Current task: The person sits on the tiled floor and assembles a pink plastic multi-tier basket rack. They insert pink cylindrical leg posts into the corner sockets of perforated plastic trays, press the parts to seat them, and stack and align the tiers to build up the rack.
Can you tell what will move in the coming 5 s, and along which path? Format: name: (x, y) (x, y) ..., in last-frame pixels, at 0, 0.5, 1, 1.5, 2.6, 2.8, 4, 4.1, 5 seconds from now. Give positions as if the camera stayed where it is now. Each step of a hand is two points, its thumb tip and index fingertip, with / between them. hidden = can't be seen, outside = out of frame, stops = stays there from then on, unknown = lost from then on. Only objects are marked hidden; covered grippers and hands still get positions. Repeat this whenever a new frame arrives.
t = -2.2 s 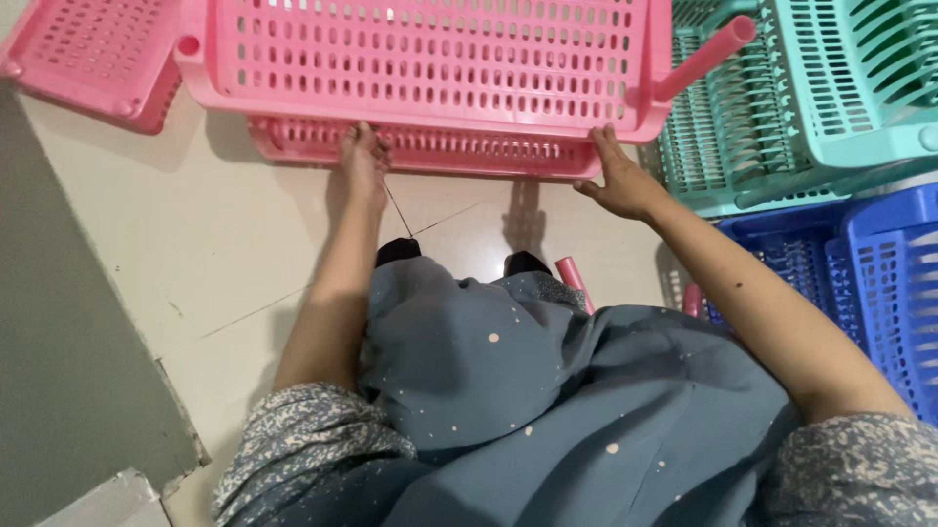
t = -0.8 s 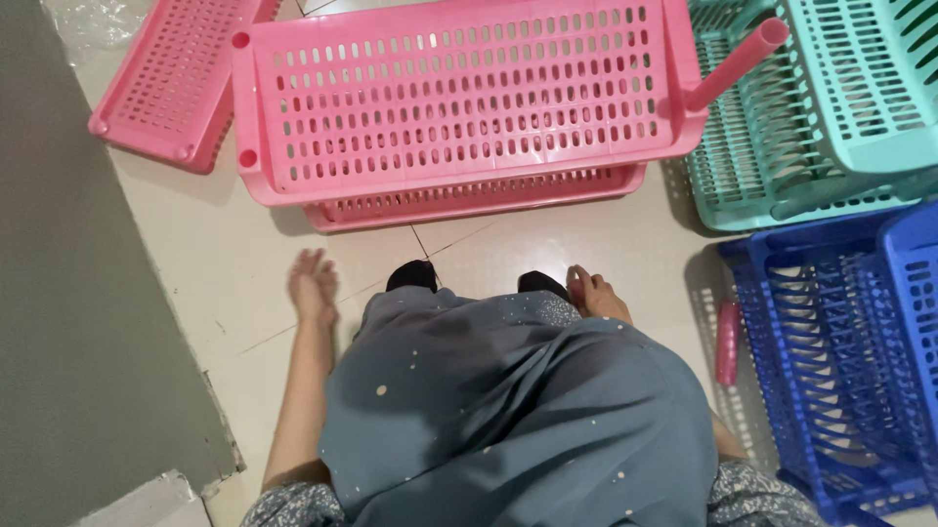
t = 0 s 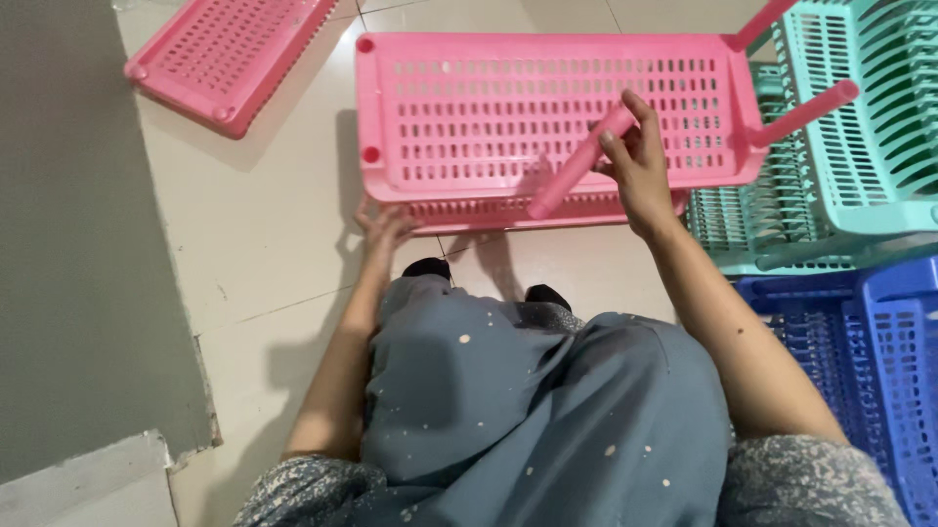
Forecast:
pink tiered basket rack: (557, 120) (557, 120) (566, 114) (566, 119) (574, 136) (578, 135) (577, 145) (581, 146) (572, 145)
pink cylindrical leg post: (582, 161) (444, 128) (408, 128) (394, 142) (385, 154) (383, 159) (384, 162) (388, 169) (385, 175)
left hand: (405, 216)/(368, 196) (408, 237)/(397, 214) (401, 230)/(388, 210) (411, 201)/(400, 195) (424, 145)/(412, 160) (408, 137)/(395, 146) (415, 160)/(406, 171) (411, 158)/(407, 161) (419, 174)/(407, 186)
right hand: (607, 133)/(627, 92) (455, 110)/(461, 75) (422, 132)/(422, 98) (399, 136)/(406, 100) (469, 221)/(461, 155) (464, 223)/(458, 158) (466, 229)/(465, 164) (465, 231)/(464, 164) (478, 231)/(472, 167)

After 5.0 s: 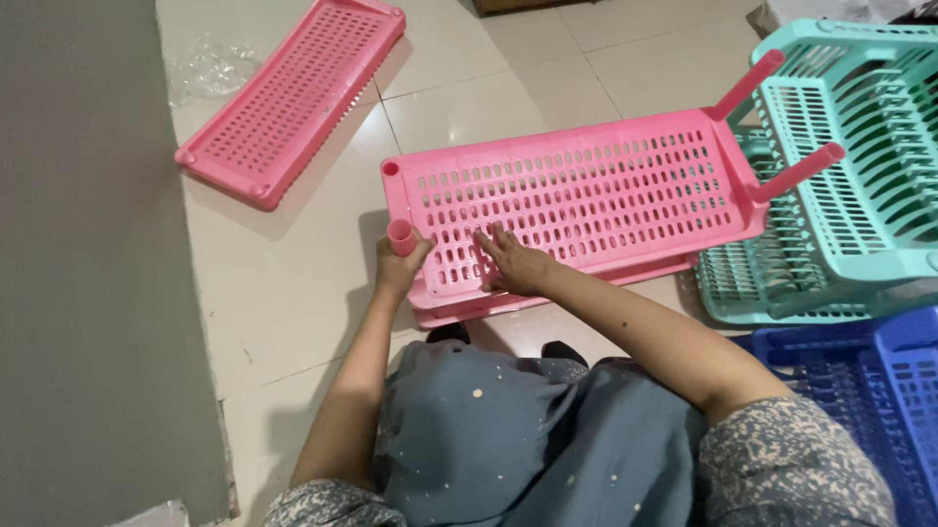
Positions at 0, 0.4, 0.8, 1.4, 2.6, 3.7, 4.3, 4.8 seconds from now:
left hand: (431, 239)/(421, 250) (435, 250)/(419, 257) (426, 233)/(417, 232) (437, 229)/(429, 241) (416, 229)/(416, 239) (419, 250)/(408, 261) (418, 250)/(410, 262) (411, 231)/(406, 252)

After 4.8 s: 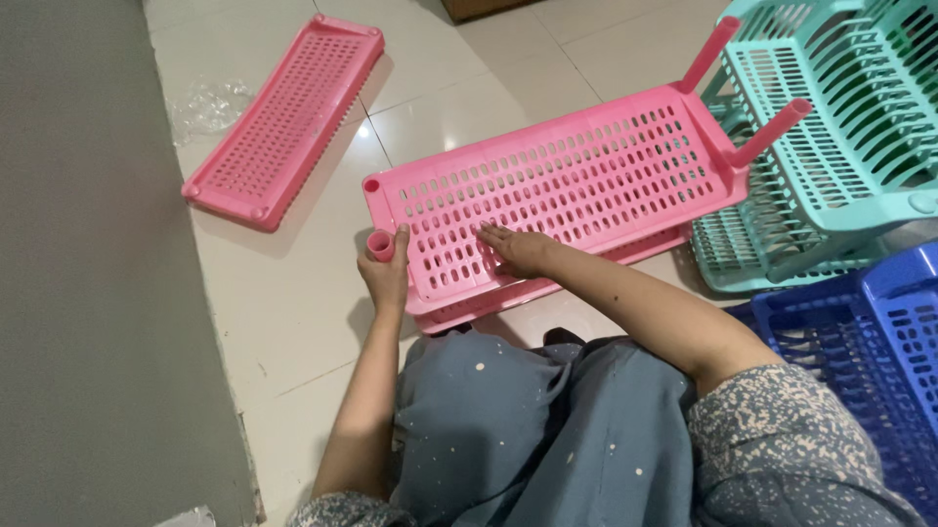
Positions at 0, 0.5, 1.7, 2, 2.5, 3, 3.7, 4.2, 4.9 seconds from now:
pink tiered basket rack: (550, 201) (550, 193) (517, 143) (508, 132) (495, 143) (509, 141) (521, 150) (517, 169) (514, 162)
pink cylindrical leg post: (383, 250) (376, 247) (424, 237) (457, 235) (454, 230) (496, 222) (581, 183) (583, 199) (583, 199)
pink cylindrical leg post: hidden hidden hidden (735, 363) (735, 363) (735, 363) (735, 363) (735, 363) (705, 353)
left hand: (406, 233)/(404, 253) (399, 227)/(397, 247) (442, 228)/(427, 222) (433, 212)/(442, 193) (382, 196)/(367, 179) (403, 196)/(389, 198) (456, 208)/(439, 206) (457, 203)/(443, 201) (453, 200)/(439, 199)
right hand: (501, 274)/(480, 231) (497, 261)/(479, 221) (528, 215)/(503, 177) (471, 272)/(456, 225) (451, 252)/(450, 208) (488, 244)/(497, 195) (562, 209)/(587, 176) (673, 303)/(684, 290) (683, 376)/(710, 374)

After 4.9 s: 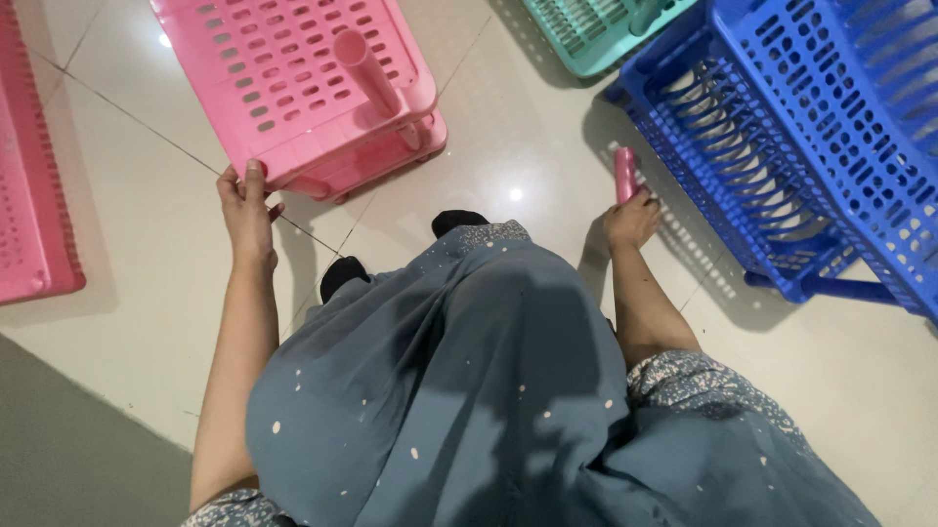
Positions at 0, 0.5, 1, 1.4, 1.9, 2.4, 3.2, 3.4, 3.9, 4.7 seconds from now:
pink tiered basket rack: (300, 70) (320, 68) (317, 48) (318, 44) (315, 46) (311, 45) (299, 20) (295, 19) (277, 17) (281, 26)
pink cylindrical leg post: (626, 180) (474, 188) (247, 187) (151, 174) (112, 218) (86, 233) (66, 262) (84, 253) (171, 212) (197, 230)
left hand: (253, 164)/(245, 165) (267, 174)/(261, 170) (278, 176)/(274, 171) (279, 179)/(273, 166) (280, 187)/(275, 170) (280, 188)/(276, 170) (287, 190)/(285, 176) (286, 192)/(280, 178) (260, 137)/(257, 152) (288, 176)/(293, 191)
right hand: (616, 209)/(641, 194) (497, 204)/(489, 181) (333, 201)/(295, 144) (242, 170)/(209, 117) (222, 190)/(184, 142) (208, 185)/(166, 141) (210, 184)/(150, 148) (211, 186)/(156, 141) (349, 209)/(306, 151) (363, 232)/(310, 184)

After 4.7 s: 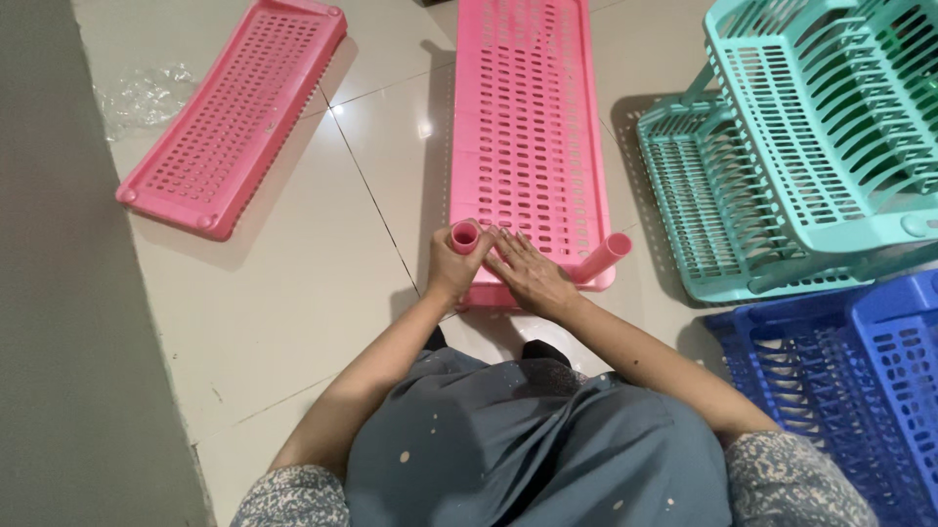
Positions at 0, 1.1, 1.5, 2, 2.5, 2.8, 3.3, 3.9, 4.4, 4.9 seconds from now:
left hand: (493, 236)/(485, 246) (492, 228)/(479, 240) (504, 240)/(482, 252) (503, 231)/(488, 250) (493, 231)/(482, 251) (498, 251)/(480, 258) (506, 234)/(495, 248) (500, 230)/(477, 190) (497, 226)/(467, 185) (506, 236)/(492, 196)
right hand: (496, 300)/(485, 247) (509, 275)/(486, 247) (509, 278)/(488, 250) (508, 283)/(490, 250) (502, 289)/(486, 251) (506, 285)/(488, 254) (513, 215)/(520, 168) (393, 233)/(397, 128) (388, 249)/(388, 144) (396, 262)/(398, 156)

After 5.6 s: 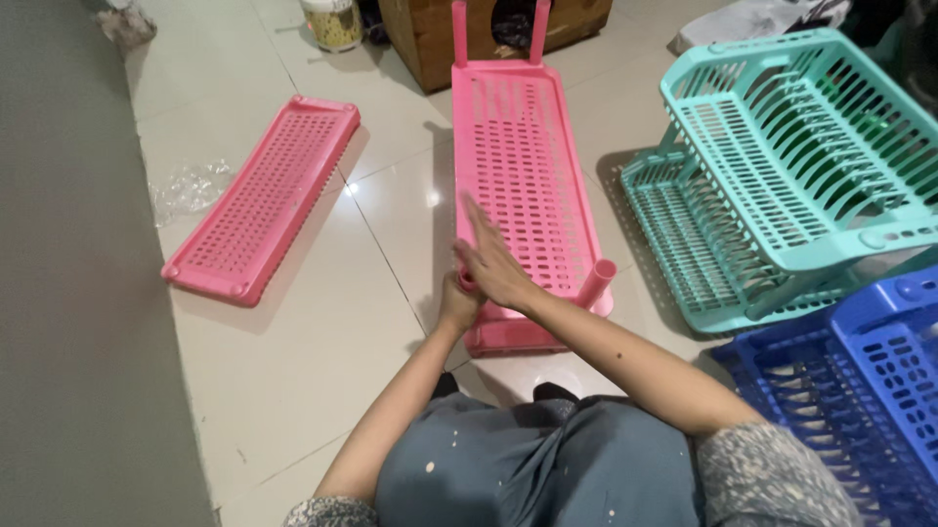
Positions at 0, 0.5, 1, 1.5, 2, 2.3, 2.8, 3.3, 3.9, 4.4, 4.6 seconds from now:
left hand: (492, 279)/(491, 280) (492, 281)/(482, 297) (489, 292)/(480, 283) (496, 275)/(489, 293) (491, 276)/(485, 280) (497, 283)/(481, 297) (493, 285)/(484, 297) (496, 286)/(482, 294) stops
right hand: (454, 248)/(469, 199) (507, 297)/(517, 255) (516, 277)/(532, 243) (516, 278)/(532, 242) (516, 276)/(530, 243) stops

